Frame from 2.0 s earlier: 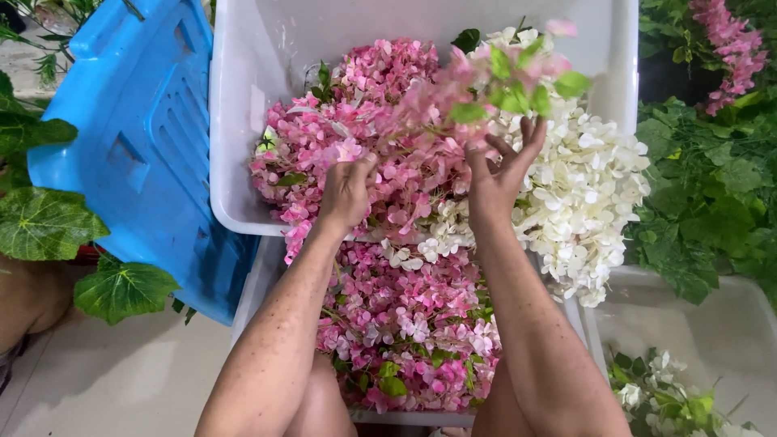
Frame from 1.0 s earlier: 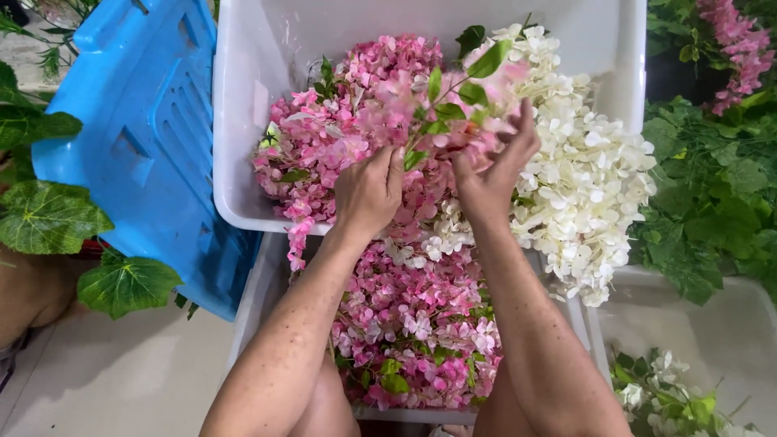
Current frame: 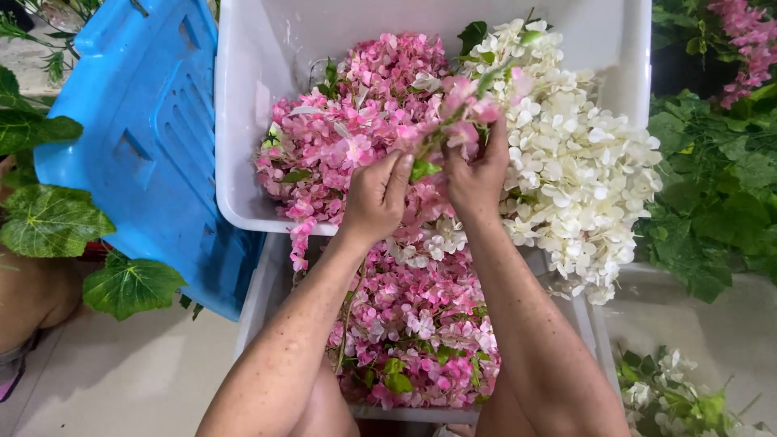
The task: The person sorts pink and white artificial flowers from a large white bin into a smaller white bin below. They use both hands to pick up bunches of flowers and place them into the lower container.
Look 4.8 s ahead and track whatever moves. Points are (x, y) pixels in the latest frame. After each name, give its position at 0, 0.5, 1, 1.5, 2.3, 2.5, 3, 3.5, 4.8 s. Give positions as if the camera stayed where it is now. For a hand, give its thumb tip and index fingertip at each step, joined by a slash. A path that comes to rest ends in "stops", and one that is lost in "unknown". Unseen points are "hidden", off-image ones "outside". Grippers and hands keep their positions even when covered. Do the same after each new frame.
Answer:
pink blossom bunch with green leaves: (447, 119) (428, 108) (428, 94) (396, 85) (357, 107) (368, 114) (400, 120) (415, 119) (386, 123)
left hand: (404, 160)/(410, 186) (357, 126)/(380, 160) (438, 176)/(397, 142) (392, 141)/(400, 151) (354, 117)/(358, 136) (361, 125)/(358, 144) (384, 158)/(372, 175) (388, 179)/(372, 128) (356, 167)/(363, 151)
right hand: (445, 142)/(466, 110) (407, 159)/(445, 113) (445, 133)/(440, 121) (393, 183)/(412, 100) (417, 228)/(419, 184) (426, 223)/(429, 199) (437, 173)/(444, 156) (455, 168)/(464, 137) (409, 205)/(429, 147)

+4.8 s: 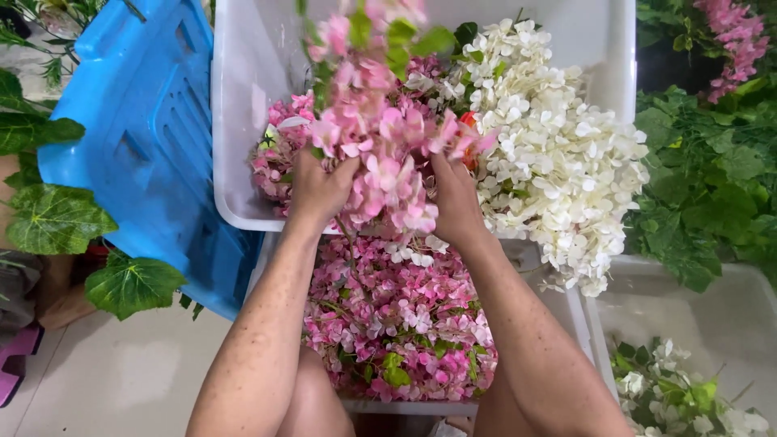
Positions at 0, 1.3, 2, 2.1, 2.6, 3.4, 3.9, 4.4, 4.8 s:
pink blossom bunch with green leaves: (379, 127) (424, 198) (415, 273) (419, 292) (434, 385) (425, 357) (416, 350) stops
left hand: (351, 170)/(357, 154) (411, 252)/(403, 219) (370, 267)/(401, 232) (379, 274)/(409, 241) (410, 335)/(427, 317) (407, 379)/(429, 330) (411, 377)/(424, 326) (408, 374)/(418, 327) (410, 373)/(417, 327)
right hand: (403, 205)/(421, 149) (424, 191)/(409, 170) (444, 258)/(438, 240) (448, 271)/(442, 250) (479, 353)/(467, 330) (447, 390)/(440, 332) (432, 383)/(433, 331) stops

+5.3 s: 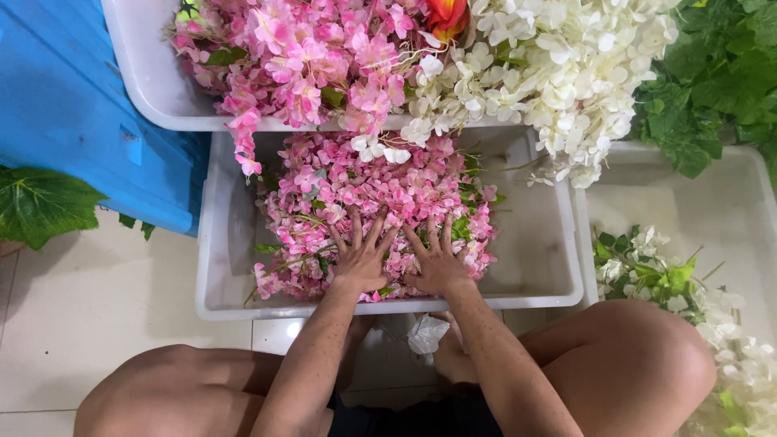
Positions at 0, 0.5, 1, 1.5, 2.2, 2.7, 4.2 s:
left hand: (385, 273)/(393, 227) (385, 274)/(393, 229) (386, 275)/(393, 230) (386, 276)/(393, 230) (387, 277)/(392, 232) (385, 276)/(393, 231) (403, 276)/(415, 201)
right hand: (406, 278)/(407, 228) (406, 278)/(407, 228) (405, 278)/(406, 228) (405, 279)/(407, 229) (405, 281)/(407, 231) (404, 279)/(406, 231) (414, 268)/(417, 204)

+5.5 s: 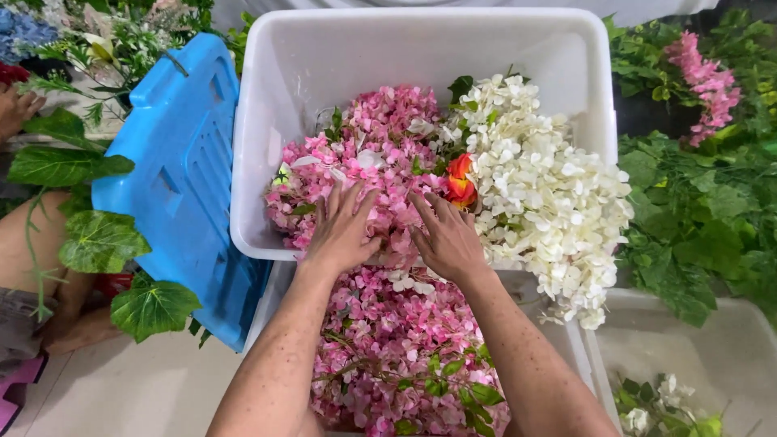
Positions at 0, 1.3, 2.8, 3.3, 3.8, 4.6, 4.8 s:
pink blossom bunch with long stem: (382, 206) (391, 195) (414, 179) (418, 180) (420, 180) (384, 146) (400, 147)
left hand: (377, 242)/(374, 191) (390, 199)/(396, 171) (387, 196)/(375, 171) (386, 197)/(371, 166) (362, 189)/(356, 179) (321, 166)/(331, 184) (342, 154)/(358, 174)
right hand: (413, 230)/(412, 196) (404, 216)/(403, 202) (409, 209)/(420, 175) (453, 187)/(456, 188) (449, 183)/(453, 177) (421, 209)/(418, 175) (412, 219)/(415, 190)

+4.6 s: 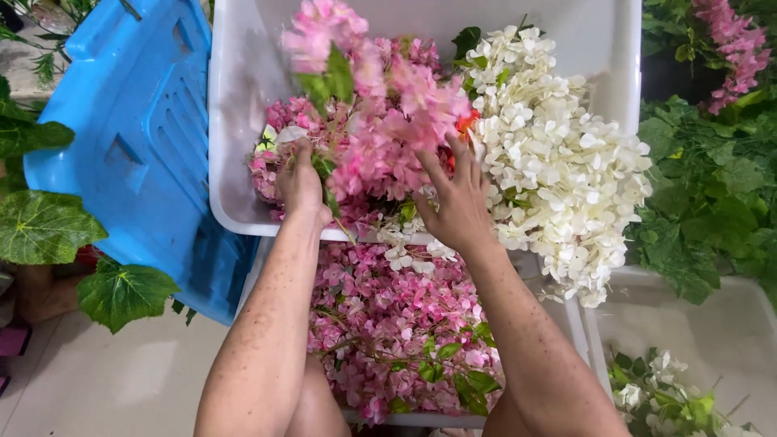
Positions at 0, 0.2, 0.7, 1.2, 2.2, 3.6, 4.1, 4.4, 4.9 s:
pink blossom bunch with long stem: (376, 115) (396, 119) (428, 110) (373, 87) (388, 90) (467, 121) (467, 105) (446, 107) (430, 106)
left hand: (303, 139)/(314, 160) (325, 126)/(345, 150) (385, 174)/(379, 144) (338, 129)/(348, 129) (323, 132)/(334, 129) (388, 182)/(389, 195) (381, 174)/(382, 189) (389, 155)/(378, 153) (402, 183)/(393, 153)
right hand: (418, 191)/(416, 152) (408, 201)/(412, 168) (378, 220)/(386, 181) (415, 182)/(429, 153) (446, 155)/(456, 105) (429, 168)/(443, 144) (463, 134)/(464, 119) (452, 132)/(440, 127) (418, 133)/(419, 146)

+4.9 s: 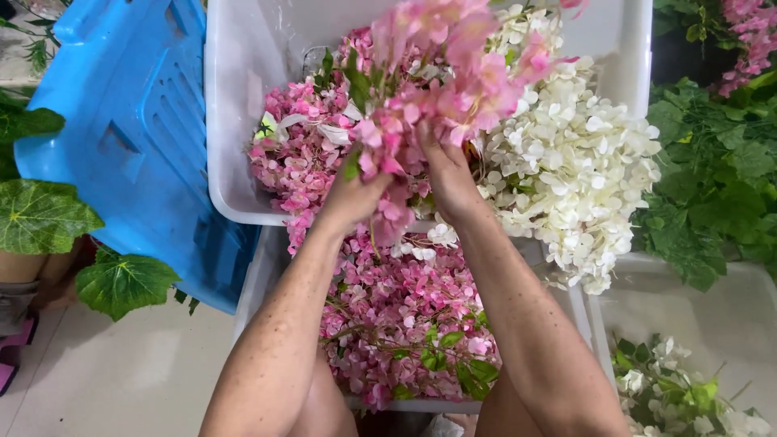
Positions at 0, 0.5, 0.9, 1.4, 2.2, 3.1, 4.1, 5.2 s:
pink blossom bunch with long stem: (431, 91) (354, 85) (369, 95) (330, 97) (336, 100) (393, 154) (379, 157) (363, 145)
left hand: (402, 173)/(393, 142) (347, 146)/(348, 153) (351, 153)/(357, 167) (323, 132)/(333, 149) (383, 143)/(381, 142) (368, 196)/(379, 132) (353, 182)/(351, 185) (354, 164)/(347, 123)
right hand: (419, 120)/(421, 134) (380, 250)/(369, 194) (401, 206)/(398, 187) (405, 191)/(398, 207) (384, 154)/(405, 160) (453, 146)/(445, 151) (430, 172)/(411, 169) (396, 228)/(384, 207)

